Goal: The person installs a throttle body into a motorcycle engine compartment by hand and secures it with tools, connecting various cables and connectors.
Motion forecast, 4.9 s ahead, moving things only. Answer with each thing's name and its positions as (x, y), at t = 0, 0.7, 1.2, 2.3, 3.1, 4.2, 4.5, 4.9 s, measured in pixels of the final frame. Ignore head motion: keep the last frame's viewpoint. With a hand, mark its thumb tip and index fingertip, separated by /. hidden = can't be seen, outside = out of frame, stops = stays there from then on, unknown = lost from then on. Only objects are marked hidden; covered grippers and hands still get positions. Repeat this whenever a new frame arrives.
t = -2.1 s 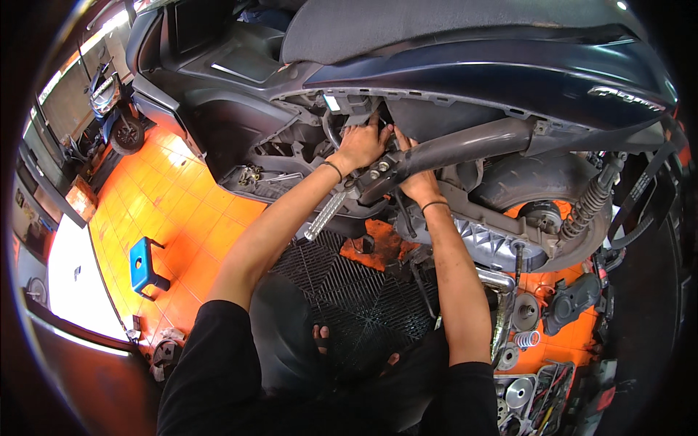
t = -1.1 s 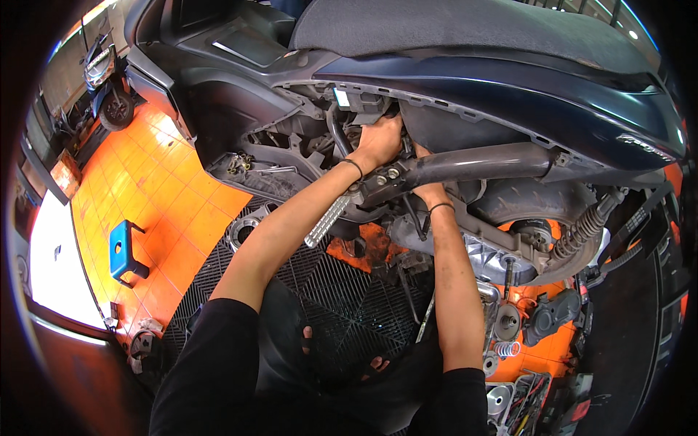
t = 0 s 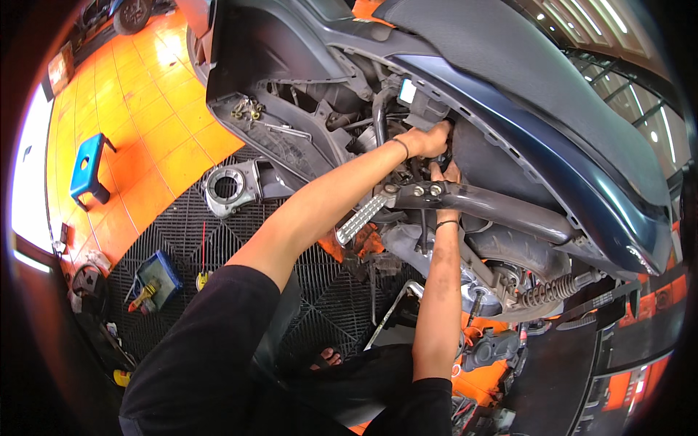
metal throttle body: (442, 160) (456, 162) (449, 177) (443, 177) (429, 155) (436, 162) stops
left hand: (441, 143)/(443, 135) (460, 141)/(464, 141) (456, 154)/(455, 148) (443, 158)/(442, 148) (439, 150)/(442, 141) (443, 132)/(427, 139) (438, 137)/(432, 135) (438, 139)/(434, 129)
right hand: (433, 162)/(448, 151) (440, 165)/(457, 148) (438, 174)/(451, 159) (426, 175)/(438, 168) (439, 159)/(443, 159) (423, 172)/(441, 162) stops

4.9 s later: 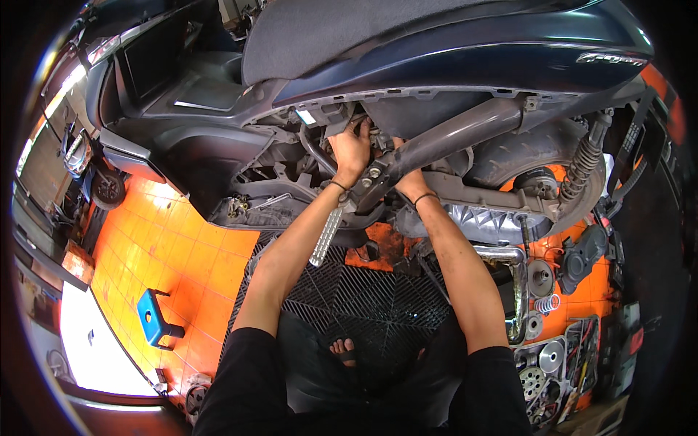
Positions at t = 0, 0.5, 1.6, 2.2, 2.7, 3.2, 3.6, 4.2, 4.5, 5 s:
metal throttle body: (381, 140) (379, 142) (382, 140) (397, 145) (396, 146) (399, 141) (398, 140) (397, 139) (384, 137) (382, 138)
left hand: (367, 122)/(361, 117) (371, 123)/(363, 119) (366, 115)/(361, 112) (382, 124)/(375, 124) (392, 122)/(388, 123) (388, 127)/(386, 121) (393, 119)/(393, 113) (389, 131)/(387, 120) (367, 128)/(366, 110) (364, 113)/(362, 112)
right hand: (381, 160)/(388, 141) (382, 158)/(389, 132) (379, 155)/(390, 127) (381, 155)/(398, 126) (379, 155)/(396, 127) (386, 156)/(390, 139) (389, 160)/(382, 144) (388, 148)/(390, 148) stops

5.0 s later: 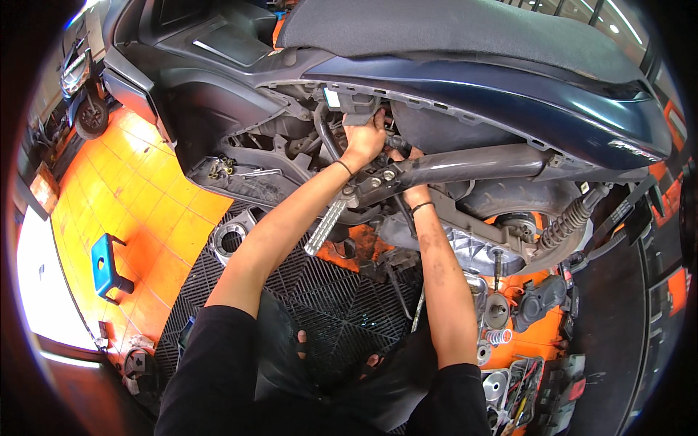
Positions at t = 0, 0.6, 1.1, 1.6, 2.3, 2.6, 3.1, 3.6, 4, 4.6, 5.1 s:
left hand: (388, 114)/(384, 111) (385, 111)/(377, 104) (378, 111)/(369, 106) (386, 112)/(376, 108) (331, 135)/(342, 159) (262, 174)/(257, 179) (262, 180)/(261, 175) stops
right hand: (390, 152)/(399, 151) (392, 149)/(401, 150) (386, 150)/(400, 139) (394, 148)/(403, 132) (385, 155)/(413, 133) (389, 166)/(414, 149) (402, 161)/(418, 149) (407, 156)/(418, 142) (408, 151)/(417, 140) (408, 159)/(418, 151) (408, 158)/(424, 151)

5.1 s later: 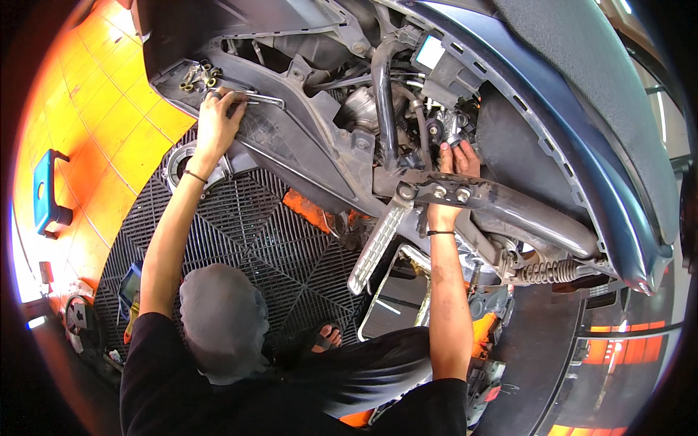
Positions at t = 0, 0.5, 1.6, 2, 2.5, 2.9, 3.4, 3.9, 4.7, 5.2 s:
small steel bolt: hidden hidden (251, 103) (251, 103) (251, 103) (251, 103) hidden hidden (237, 175) (335, 247)
left hand: (243, 104)/(242, 98) (246, 104)/(246, 92) (239, 106)/(238, 98) (235, 106)/(233, 98) (233, 108)/(231, 98) (242, 104)/(241, 96) (248, 106)/(245, 95) (211, 93)/(213, 82) (242, 154)/(247, 146) (335, 252)/(329, 249)
right hand: (447, 147)/(462, 143) (451, 151)/(469, 146) (449, 165)/(465, 151) (478, 145)/(455, 136) (480, 140)/(457, 130) (470, 155)/(469, 158) (458, 151)/(473, 145) (453, 205)/(461, 192) (447, 219)/(448, 218) (339, 261)/(337, 242)

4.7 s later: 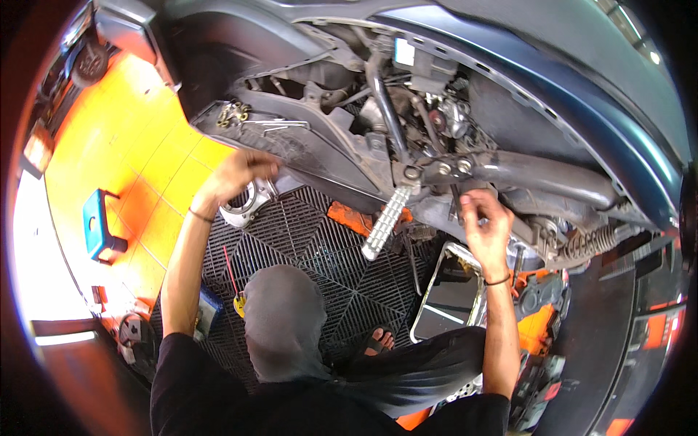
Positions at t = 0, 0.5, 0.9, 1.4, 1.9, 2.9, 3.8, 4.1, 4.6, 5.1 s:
small steel bolt: (273, 189) (364, 239) (381, 230) (492, 237) hidden hidden hidden (458, 123) (458, 119) (449, 114)
left hand: (275, 171)/(279, 164) (366, 244)/(362, 244) (341, 200)/(339, 196) (401, 105)/(426, 83) (373, 86)/(406, 62) (431, 109)/(436, 68) (431, 102)/(438, 82) stops
right hand: (467, 199)/(468, 198) (371, 253)/(367, 235) (391, 241)/(385, 230) (489, 243)/(491, 234) (445, 314)/(447, 311) (459, 330)/(462, 330) (487, 154)/(491, 150) (453, 129)/(462, 122) (453, 122)/(451, 121) (449, 118)/(453, 114)

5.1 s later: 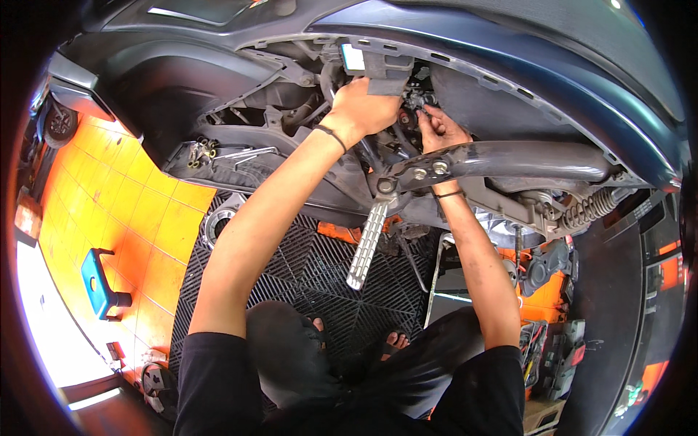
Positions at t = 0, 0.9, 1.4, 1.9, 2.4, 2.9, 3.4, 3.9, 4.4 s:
metal throttle body: (416, 109) (418, 102) (419, 102) (419, 98) stops
left hand: (395, 102)/(400, 80) (395, 103)/(404, 76) (394, 100)/(401, 76) (392, 106)/(397, 93) (401, 102)/(397, 98) (395, 101)/(395, 86) (390, 102)/(393, 84) (395, 102)/(389, 98) (390, 103)/(395, 84)

